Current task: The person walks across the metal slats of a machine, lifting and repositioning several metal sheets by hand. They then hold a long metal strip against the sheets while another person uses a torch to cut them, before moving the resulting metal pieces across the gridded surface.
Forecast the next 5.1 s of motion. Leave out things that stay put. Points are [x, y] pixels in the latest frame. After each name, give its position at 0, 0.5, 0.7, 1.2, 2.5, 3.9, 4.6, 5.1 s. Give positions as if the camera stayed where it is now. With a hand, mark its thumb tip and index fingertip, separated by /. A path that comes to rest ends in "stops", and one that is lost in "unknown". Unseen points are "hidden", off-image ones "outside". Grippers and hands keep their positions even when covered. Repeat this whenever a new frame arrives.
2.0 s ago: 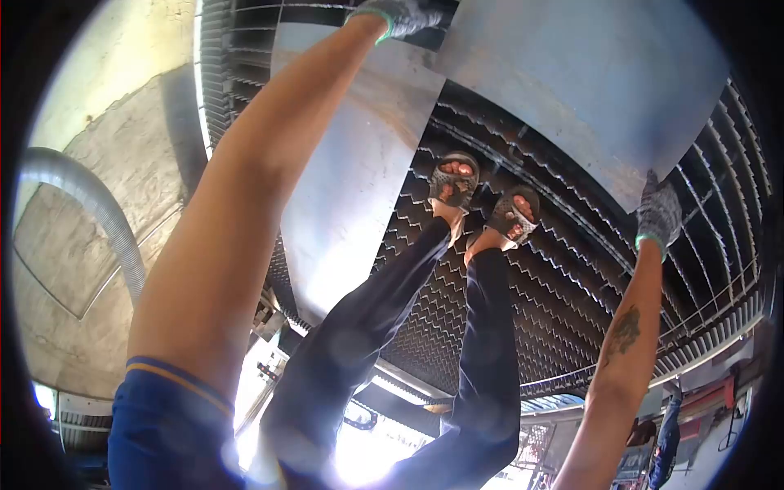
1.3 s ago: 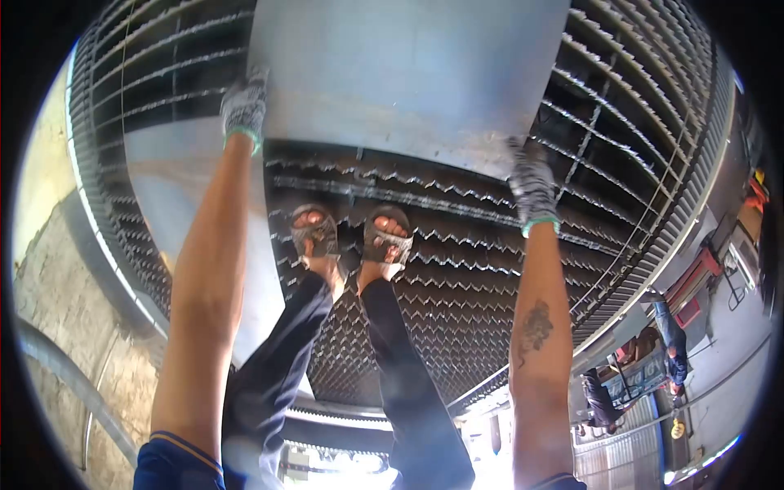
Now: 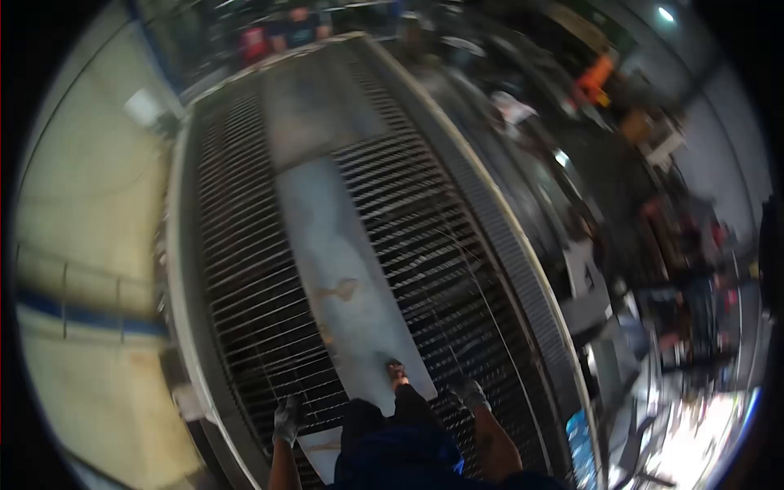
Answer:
dark rust-stained steel sheet: [345, 104] [345, 104] [345, 104] [345, 104] [360, 138] [337, 111] [318, 113] [325, 106]
left hand: [291, 403]/[296, 401] [276, 337]/[280, 343] [235, 241]/[239, 249] [240, 152]/[242, 159] [324, 139]/[326, 142] [313, 129]/[313, 133] [286, 133]/[284, 140] [299, 126]/[299, 133]
right hand: [450, 383]/[452, 385] [399, 256]/[402, 260] [363, 207]/[366, 211] [349, 137]/[350, 141] [349, 141]/[346, 145] [369, 113]/[376, 112] [351, 127]/[351, 129] [367, 123]/[369, 126]

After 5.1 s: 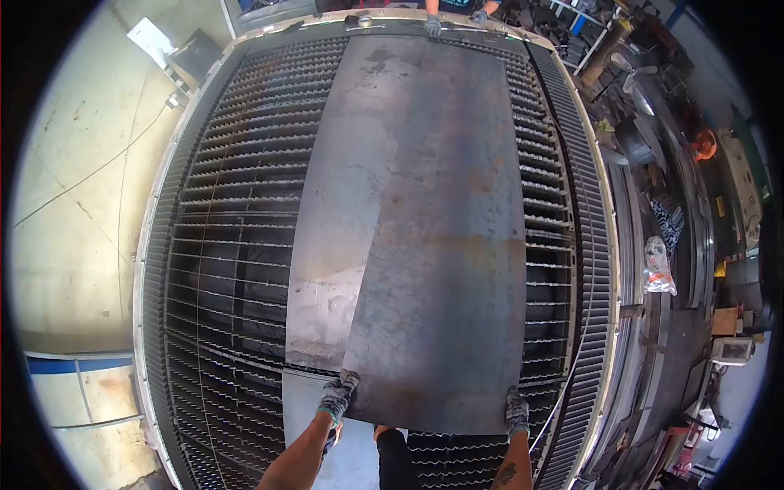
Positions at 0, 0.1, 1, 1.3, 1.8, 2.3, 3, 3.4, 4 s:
dark rust-stained steel sheet: [450, 214] [453, 218] [450, 224] [490, 224] [461, 60] stops
left hand: [356, 378]/[350, 386] [357, 379]/[351, 389] [376, 390]/[363, 392] [424, 410]/[412, 409] [403, 431]/[406, 421] [252, 336]/[248, 346] [285, 57]/[279, 65] [359, 14]/[357, 17] [379, 43]/[380, 41]
right hand: [511, 393]/[509, 394] [512, 396]/[511, 397] [518, 394]/[525, 397] [482, 422]/[500, 417] [494, 442]/[486, 444] [462, 350]/[454, 354] [424, 89]/[426, 100] [445, 20]/[445, 28] [429, 45]/[430, 44]

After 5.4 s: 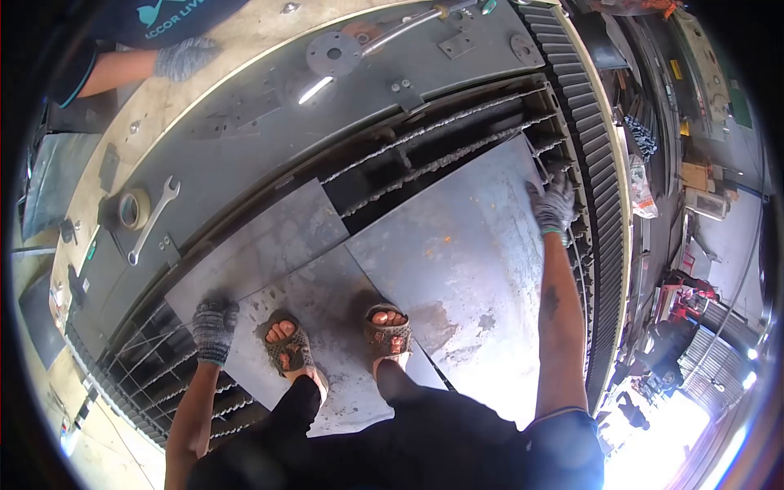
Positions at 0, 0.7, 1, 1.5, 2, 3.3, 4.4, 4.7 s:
long thin metal strip: hidden hidden hidden hidden hidden [220, 342] [167, 359] [156, 362]
long thin metal strip: [538, 164] [549, 159] [523, 186] [543, 154] [529, 159] [509, 165] hidden hidden
left hand: [234, 306]/[225, 305] [229, 303]/[220, 305] [231, 302]/[221, 303] [231, 297]/[223, 293] [216, 325]/[206, 306] [174, 355]/[165, 346] [305, 341]/[310, 301] [309, 405]/[304, 370]
right hand: [529, 185]/[563, 173] [567, 188]/[574, 197] [510, 218]/[514, 227] [558, 194]/[563, 198] [544, 195]/[560, 196] [316, 302]/[322, 287] [326, 274]/[338, 273] [332, 236]/[330, 225]

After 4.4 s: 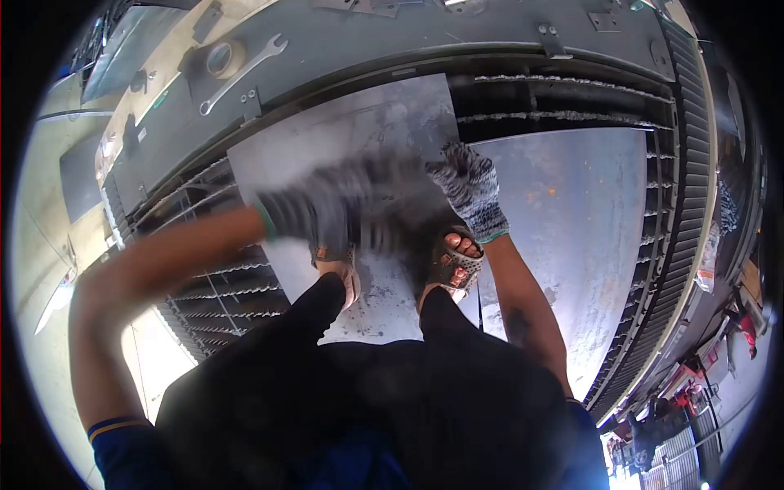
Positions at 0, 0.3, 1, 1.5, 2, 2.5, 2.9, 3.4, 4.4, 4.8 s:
dark rust-stained steel sheet: [570, 251] [570, 251] [547, 272] [568, 228] [534, 256] [531, 273] [562, 253] [535, 260] [564, 252] [557, 250]
long thin metal strip: [206, 198] [187, 200] [419, 90] [191, 199] [199, 215] [200, 226] [306, 220] [200, 183] [323, 83] [342, 69]
left hand: [380, 223]/[407, 178] [352, 299]/[360, 260] [500, 194]/[497, 191] [473, 189]/[473, 182] [503, 218]/[484, 203] [491, 206]/[484, 194] [473, 204]/[476, 194] [481, 212]/[484, 190] [426, 210]/[440, 208] [458, 211]/[452, 196]
right hand: [430, 163]/[441, 169] [441, 136]/[442, 125] [438, 139]/[434, 120] [427, 152]/[434, 144] [424, 88]/[456, 93] [451, 80]/[441, 97] [432, 194]/[426, 181] [441, 94]/[436, 106] [429, 122]/[432, 113] [459, 154]/[470, 125]

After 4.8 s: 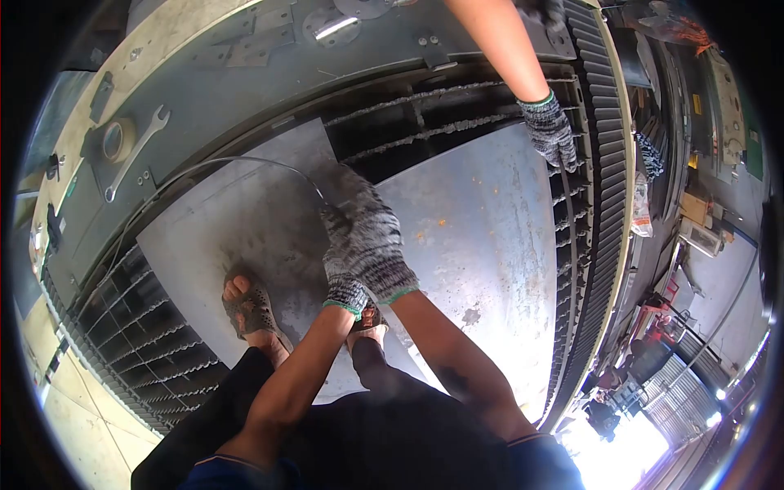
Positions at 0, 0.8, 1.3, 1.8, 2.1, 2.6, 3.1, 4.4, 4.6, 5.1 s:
dark rust-stained steel sheet: [472, 263] [478, 283] [471, 273] [468, 270] [446, 282] [442, 272] [450, 276] [444, 269] [472, 263] [473, 281]
long thin metal strip: [196, 168] [168, 149] [168, 149] [168, 149] [168, 149] [168, 149] [168, 149] [168, 149] [168, 149] [239, 93]
long thin metal strip: [570, 220] [570, 220] [570, 220] [570, 220] [570, 220] [570, 220] [570, 220] [570, 220] [570, 220] [578, 318]
left hand: [364, 249]/[356, 234] [353, 223]/[355, 239] [357, 229]/[357, 245] [353, 224]/[357, 240] [357, 230]/[357, 243] [356, 226]/[361, 244] [322, 240]/[327, 222] [405, 174]/[397, 165] [405, 172]/[396, 164] [382, 153]/[370, 148]
right hand: [337, 212]/[345, 177] [442, 197]/[459, 177] [390, 203]/[396, 171] [367, 211]/[367, 177] [367, 210]/[353, 183] [333, 204]/[330, 191] [379, 152]/[376, 136] [468, 153]/[488, 138] [467, 150]/[488, 135] unknown

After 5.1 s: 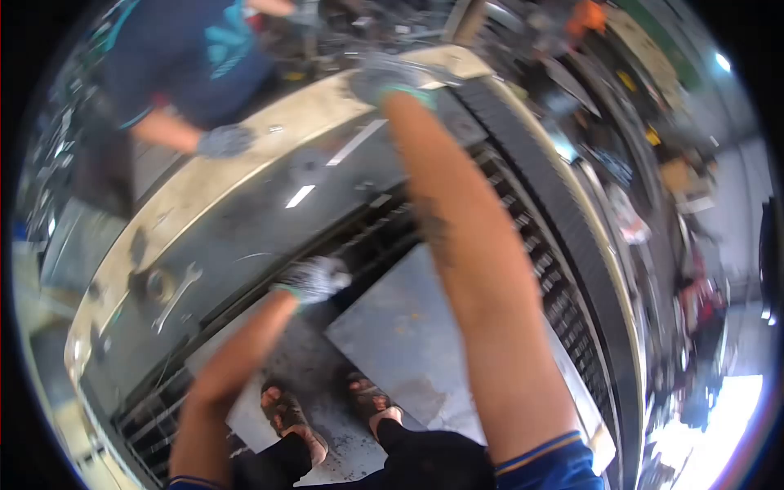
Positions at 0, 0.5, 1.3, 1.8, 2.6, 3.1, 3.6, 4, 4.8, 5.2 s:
long thin metal strip: [251, 257] [273, 251] [185, 195] [147, 383] [178, 209] [181, 215] [185, 221] stops
long thin metal strip: [522, 319] [563, 387] [484, 255] [465, 238] [467, 232] [483, 259] [503, 296] [521, 334] stops
torch with black hose: hidden hidden hidden hidden [315, 5] [356, 142] [379, 249] [403, 358] [458, 318] [455, 299]
left hand: [344, 278]/[339, 277] [257, 248]/[256, 241] [192, 209]/[186, 213] [195, 193]/[193, 210] [179, 222]/[168, 219] [192, 247]/[181, 228] [291, 229]/[306, 208] [321, 297]/[327, 275] [397, 381]/[386, 365] [318, 320]/[311, 295]
right hand: [342, 78]/[355, 65] [374, 159]/[376, 144] [431, 180]/[427, 171] [406, 187]/[407, 177] [419, 154]/[426, 142] [351, 104]/[336, 58] [358, 275]/[369, 260] [407, 377]/[411, 346] [444, 317]/[475, 309] [455, 287]/[482, 280]

